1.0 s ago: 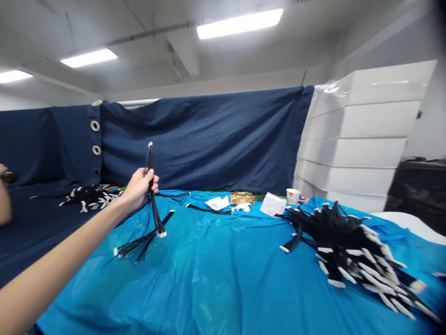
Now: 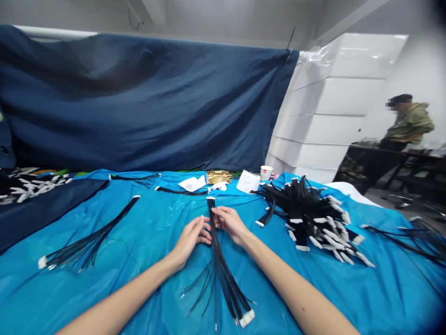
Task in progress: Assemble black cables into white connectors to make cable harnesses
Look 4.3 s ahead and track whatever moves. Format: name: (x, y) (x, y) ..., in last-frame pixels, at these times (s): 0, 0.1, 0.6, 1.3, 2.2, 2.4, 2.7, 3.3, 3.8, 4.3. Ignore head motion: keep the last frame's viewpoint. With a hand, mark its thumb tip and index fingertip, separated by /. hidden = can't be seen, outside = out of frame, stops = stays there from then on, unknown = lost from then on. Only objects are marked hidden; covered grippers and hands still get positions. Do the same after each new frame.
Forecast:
black cable harness with white connectors: (219, 259) (215, 260) (210, 265) (203, 236) (195, 222) (197, 223) (202, 231) (198, 238) (180, 230) (185, 234)
left hand: (206, 217)/(211, 219) (203, 215)/(206, 219) (202, 217)/(201, 222) (192, 211)/(187, 206) (187, 208)/(180, 207) (192, 213)/(185, 209) (195, 216)/(193, 214) (180, 205)/(181, 210) (167, 198)/(167, 202) (179, 214)/(177, 201)
right hand: (211, 209)/(212, 216) (208, 213)/(208, 218) (207, 229)/(204, 225) (215, 220)/(212, 219) (223, 215)/(222, 214) (225, 210)/(222, 206) (231, 202)/(227, 195) (234, 200)/(229, 191) (216, 241)/(207, 240) (218, 236)/(219, 241)

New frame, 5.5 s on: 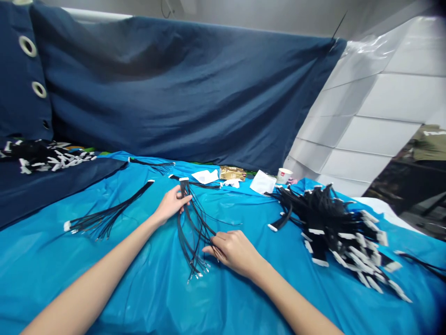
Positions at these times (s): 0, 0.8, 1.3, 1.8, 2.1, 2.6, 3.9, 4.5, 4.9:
left hand: (195, 197)/(189, 195) (197, 208)/(194, 189) (199, 204)/(194, 188) (200, 200)/(192, 190) (195, 198)/(189, 191) (195, 196)/(191, 191) (198, 196)/(194, 182) (194, 193)/(191, 186) (192, 192)/(187, 188)
right hand: (204, 250)/(217, 251) (213, 236)/(221, 245) (213, 237)/(220, 243) (210, 242)/(217, 245) stops

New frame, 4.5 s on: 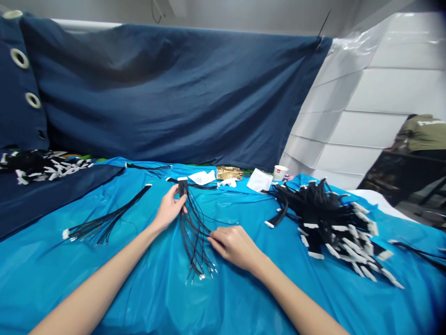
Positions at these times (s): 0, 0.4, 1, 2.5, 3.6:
left hand: (190, 194)/(187, 188) (187, 194)/(182, 189) (184, 192)/(182, 185) (185, 196)/(186, 192) (180, 188)/(179, 190)
right hand: (209, 239)/(213, 243) (209, 240)/(212, 245) (210, 238)/(213, 243) (211, 238)/(216, 244) (221, 221)/(227, 227)

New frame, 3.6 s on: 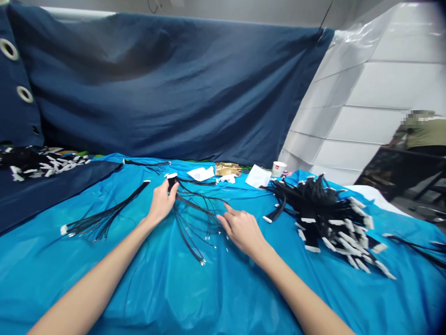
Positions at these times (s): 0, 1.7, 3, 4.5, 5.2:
black cable harness with white connectors: (190, 214) (189, 214) (186, 212) (219, 252) (252, 235)
left hand: (179, 185)/(178, 187) (190, 200)/(188, 193) (183, 183)/(185, 181) unknown
right hand: (220, 218)/(226, 224) (253, 188)/(246, 197) (245, 197)/(253, 208) (226, 203)/(219, 212) (257, 188)/(253, 191)

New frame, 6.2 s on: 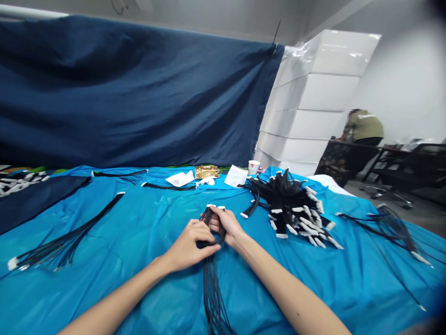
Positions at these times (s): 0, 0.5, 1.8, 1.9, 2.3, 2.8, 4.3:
black cable harness with white connectors: (210, 261) (211, 254) (204, 255) (204, 256) (202, 256) (196, 250) (201, 256)
left hand: (220, 247)/(215, 251) (209, 227)/(211, 232) (206, 211)/(210, 214) (205, 213)/(209, 220) (202, 208)/(204, 218) (190, 206)/(188, 213) (196, 219)/(197, 218)
right hand: (210, 206)/(207, 210) (210, 207)/(207, 212) (200, 210)/(200, 231) (201, 210)/(203, 231) (201, 209)/(201, 223) (196, 229)/(197, 228) (214, 200)/(211, 207)

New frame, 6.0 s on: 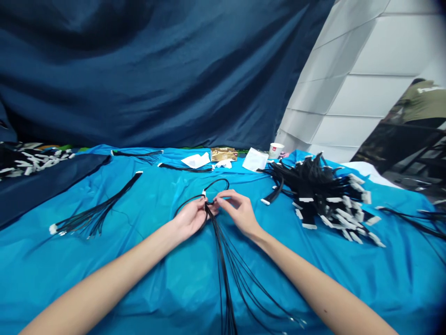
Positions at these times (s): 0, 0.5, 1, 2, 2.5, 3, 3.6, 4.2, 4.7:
left hand: (206, 199)/(209, 197) (211, 199)/(212, 199) (217, 200)/(218, 201) (218, 199)/(219, 202) (222, 204)/(223, 203) (222, 207)/(224, 202) (211, 199)/(213, 196) (210, 199)/(213, 196) (209, 200)/(209, 198)
right hand: (218, 200)/(216, 201) (248, 178)/(245, 172) (227, 195)/(225, 197) (227, 198)/(224, 197) (226, 201)/(222, 201) (224, 199)/(221, 200) (217, 210)/(215, 202) (216, 215)/(210, 215) (214, 214)/(209, 214)

